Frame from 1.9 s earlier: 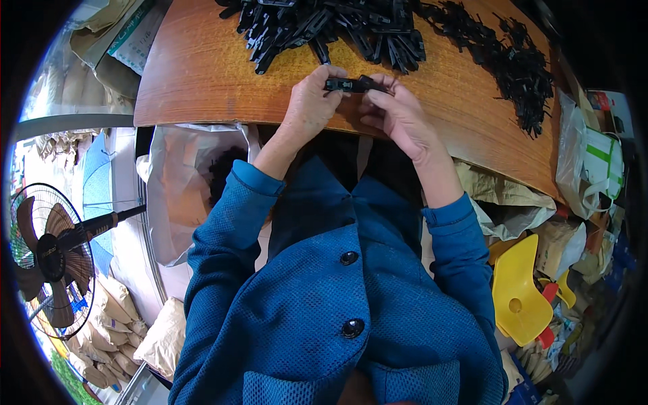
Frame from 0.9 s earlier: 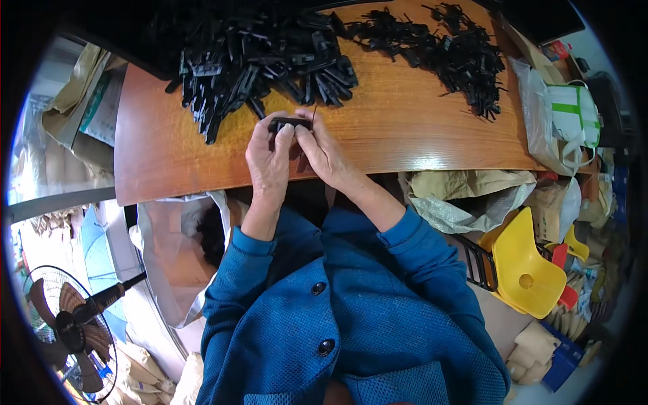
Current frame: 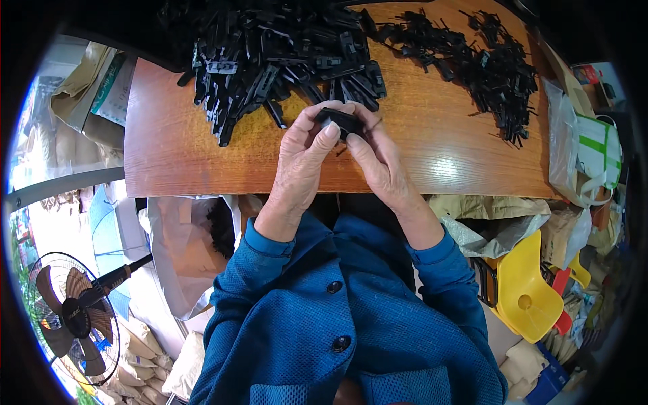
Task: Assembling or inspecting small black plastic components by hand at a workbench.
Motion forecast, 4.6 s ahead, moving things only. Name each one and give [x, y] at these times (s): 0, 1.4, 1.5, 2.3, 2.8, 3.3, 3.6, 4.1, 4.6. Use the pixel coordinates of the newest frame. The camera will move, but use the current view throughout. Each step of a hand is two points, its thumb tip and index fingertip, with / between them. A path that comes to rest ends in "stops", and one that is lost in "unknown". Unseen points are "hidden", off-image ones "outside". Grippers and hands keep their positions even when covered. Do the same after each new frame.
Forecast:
black plastic latch housing: hidden [266, 89] [262, 95] [290, 175] [304, 216] [314, 219] [295, 222] [226, 240] hidden
black lever with metal pin: hidden [415, 122] [416, 125] [324, 192] [314, 216] [329, 228] [310, 227] hidden hidden
left hand: [336, 124]/[337, 105] [283, 121]/[271, 113] [273, 130]/[265, 118] [296, 195]/[286, 164] [302, 230]/[314, 216] [325, 233]/[319, 218] [298, 228]/[295, 221] [220, 233]/[220, 223] [369, 134]/[392, 119]
right hand: [351, 136]/[344, 108] [431, 123]/[418, 113] [433, 127]/[430, 115] [331, 196]/[336, 188] [333, 232]/[326, 230] [336, 231]/[332, 229] [310, 241]/[313, 211] [300, 234]/[299, 201] [469, 89]/[462, 69]

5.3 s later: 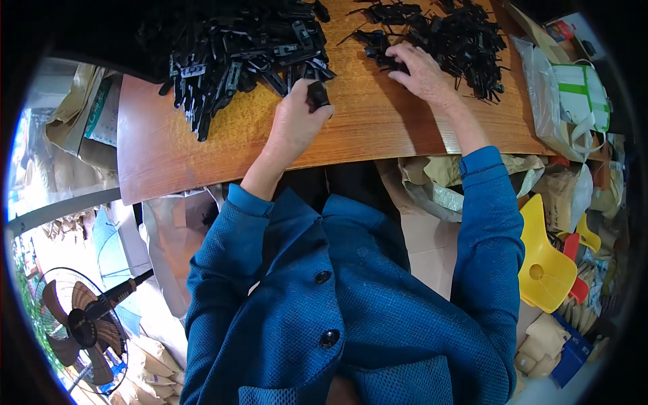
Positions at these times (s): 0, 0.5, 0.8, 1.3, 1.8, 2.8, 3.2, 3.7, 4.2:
black plastic latch housing: [318, 96] [284, 131] [275, 144] [274, 158] [278, 162] [249, 205] [247, 201] [259, 183] [261, 172]
black lever with metal pin: hidden hidden hidden hidden [327, 112] [252, 260] [246, 253] [258, 205] [261, 185]
left hand: [330, 107]/[318, 94] [253, 153]/[262, 132] [231, 167]/[246, 148] [227, 179]/[247, 164] [215, 197]/[250, 175] [233, 273]/[225, 253] [229, 258]/[223, 238] [245, 212]/[240, 192] [245, 196]/[240, 176]
right hand: [393, 72]/[391, 57] [348, 67]/[351, 56] [345, 59]/[341, 54] [346, 99]/[336, 84] [336, 115]/[332, 104] [247, 262]/[254, 266] [240, 258]/[242, 253] [251, 213]/[247, 205] [256, 194]/[249, 186]

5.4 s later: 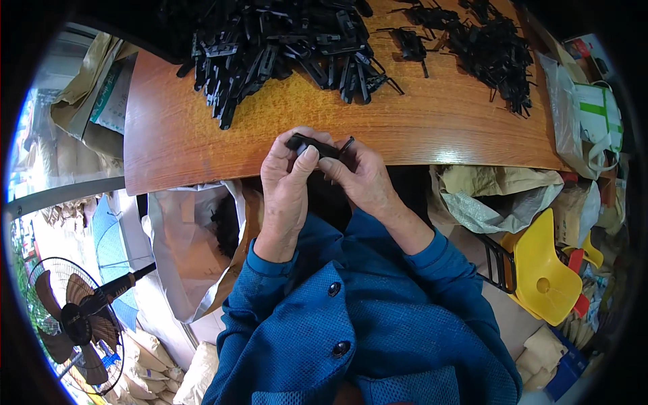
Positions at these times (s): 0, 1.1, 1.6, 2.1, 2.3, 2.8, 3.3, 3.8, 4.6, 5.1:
black plastic latch housing: [312, 146] hidden hidden [302, 171] [314, 172] [293, 168] [282, 209] [275, 226] hidden hidden
black plastic latch housing: hidden hidden [307, 82] [325, 118] [329, 126] [305, 124] [293, 163] [281, 181] [286, 180] [291, 182]
black lever with metal pin: hidden [410, 108] [405, 103] [371, 170] hidden hidden hidden [343, 211] [297, 199] [299, 188]
left hand: [314, 148]/[313, 133] [329, 91]/[328, 87] [313, 111]/[311, 103] [318, 124]/[322, 128] [325, 130]/[325, 133] [299, 130]/[306, 132] [291, 172]/[291, 169] [282, 189]/[279, 184] [294, 195]/[285, 189] [305, 197]/[297, 196]
right hand: [320, 164]/[326, 157] [436, 107]/[425, 92] [419, 115]/[407, 100] [385, 131]/[384, 118] [367, 136]/[367, 131] [356, 194]/[346, 188] [356, 201]/[350, 198] [350, 211]/[344, 205] [307, 204]/[297, 189] [314, 190]/[301, 180]

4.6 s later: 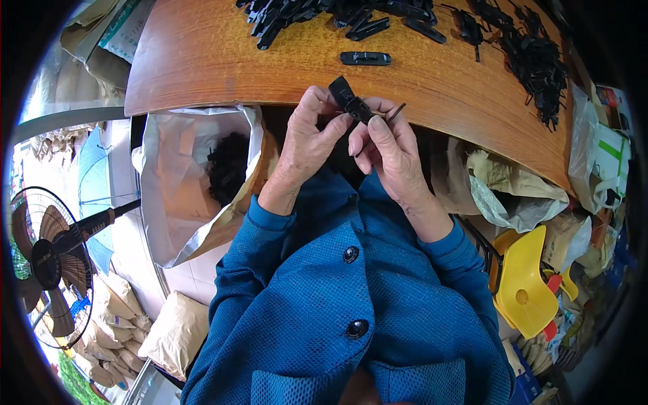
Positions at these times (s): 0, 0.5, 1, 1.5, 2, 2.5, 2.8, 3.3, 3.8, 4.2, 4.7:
black plastic latch housing: [344, 95] [349, 99] [341, 101] [332, 103] [277, 103] hidden hidden hidden hidden hidden hidden
black plastic latch housing: [366, 59] [366, 59] [366, 59] [366, 59] [366, 59] [366, 59] [366, 51] [340, 59] [338, 61] [349, 67] [377, 60]
black lever with metal pin: hidden hidden hidden hidden hidden hidden [508, 33] [442, 46] [368, 65] [378, 70] [426, 67]
left hand: [349, 115]/[340, 105] [360, 120]/[349, 118] [352, 109]/[347, 107] [329, 108]/[329, 90] [256, 107]/[254, 90] [358, 53]/[359, 35] [382, 52]/[384, 38] [363, 53]/[352, 45] [294, 44]/[333, 47] [346, 57]/[355, 47] [420, 51]/[415, 43]
right hand: [378, 119]/[359, 106] [375, 114]/[370, 95] [375, 125]/[359, 103] [344, 134]/[353, 99] [356, 120]/[364, 87] [498, 38]/[487, 18] [506, 35]/[506, 21] [442, 51]/[425, 35] [374, 73]/[365, 55] [373, 73]/[362, 59] [423, 66]/[413, 62]

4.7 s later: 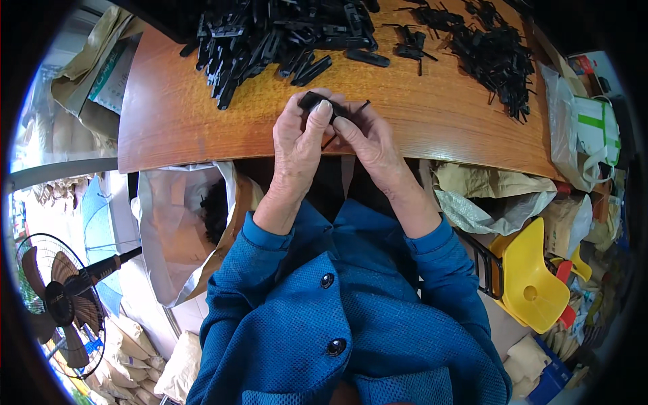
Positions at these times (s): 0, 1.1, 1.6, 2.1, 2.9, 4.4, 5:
black plastic latch housing: [321, 105] hidden [345, 124] [343, 129] [298, 156] hidden hidden
black plastic latch housing: [367, 58] [370, 65] [344, 77] [347, 78] [302, 110] hidden hidden
black lever with metal pin: hidden [415, 57] [355, 74] [354, 94] [326, 123] hidden hidden
black plastic latch housing: hidden hidden hidden hidden hidden [335, 101] [321, 112]
black lever with metal pin: hidden hidden hidden hidden [374, 79] [355, 97] [340, 126]
left hand: [328, 103]/[329, 94] [374, 77]/[367, 59] [355, 98]/[337, 80] [345, 95]/[334, 76] [294, 122]/[291, 105] [335, 108]/[333, 100] [325, 115]/[322, 107]
right hand: [336, 117]/[335, 110] [414, 68]/[422, 66] [365, 85]/[373, 78] [350, 96]/[357, 89] [305, 131]/[310, 117] [357, 107]/[364, 101] [334, 126]/[342, 119]

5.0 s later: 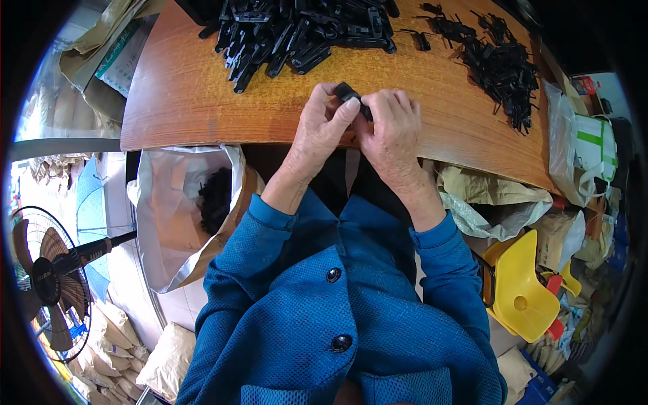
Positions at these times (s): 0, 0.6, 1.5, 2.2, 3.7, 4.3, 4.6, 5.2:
black plastic latch housing: [347, 96] [369, 80] hidden [308, 124] hidden hidden hidden hidden
black lever with metal pin: [366, 111] [388, 94] hidden hidden hidden hidden hidden hidden
black plastic latch housing: hidden hidden hidden [329, 87] [395, 80] [202, 146] [202, 184] [213, 197]
black lever with metal pin: [420, 40] [420, 40] [397, 88] [367, 77] [387, 91] hidden hidden hidden
pile of black levers with pins: [500, 69] [500, 69] [500, 69] [500, 69] [500, 69] [500, 69] [506, 71] [473, 65]
left hand: [352, 99]/[348, 92] [380, 85]/[376, 73] [318, 57]/[308, 50] [325, 85]/[323, 88] [394, 85]/[387, 80] [197, 113]/[202, 110] [193, 161]/[198, 160] [219, 179]/[220, 176]
right hand: [358, 112]/[368, 104] [378, 100]/[385, 83] [419, 91]/[408, 77] [381, 89]/[373, 80] [403, 93]/[410, 76] [544, 68]/[552, 61] [552, 66]/[550, 66] [513, 44]/[506, 43]

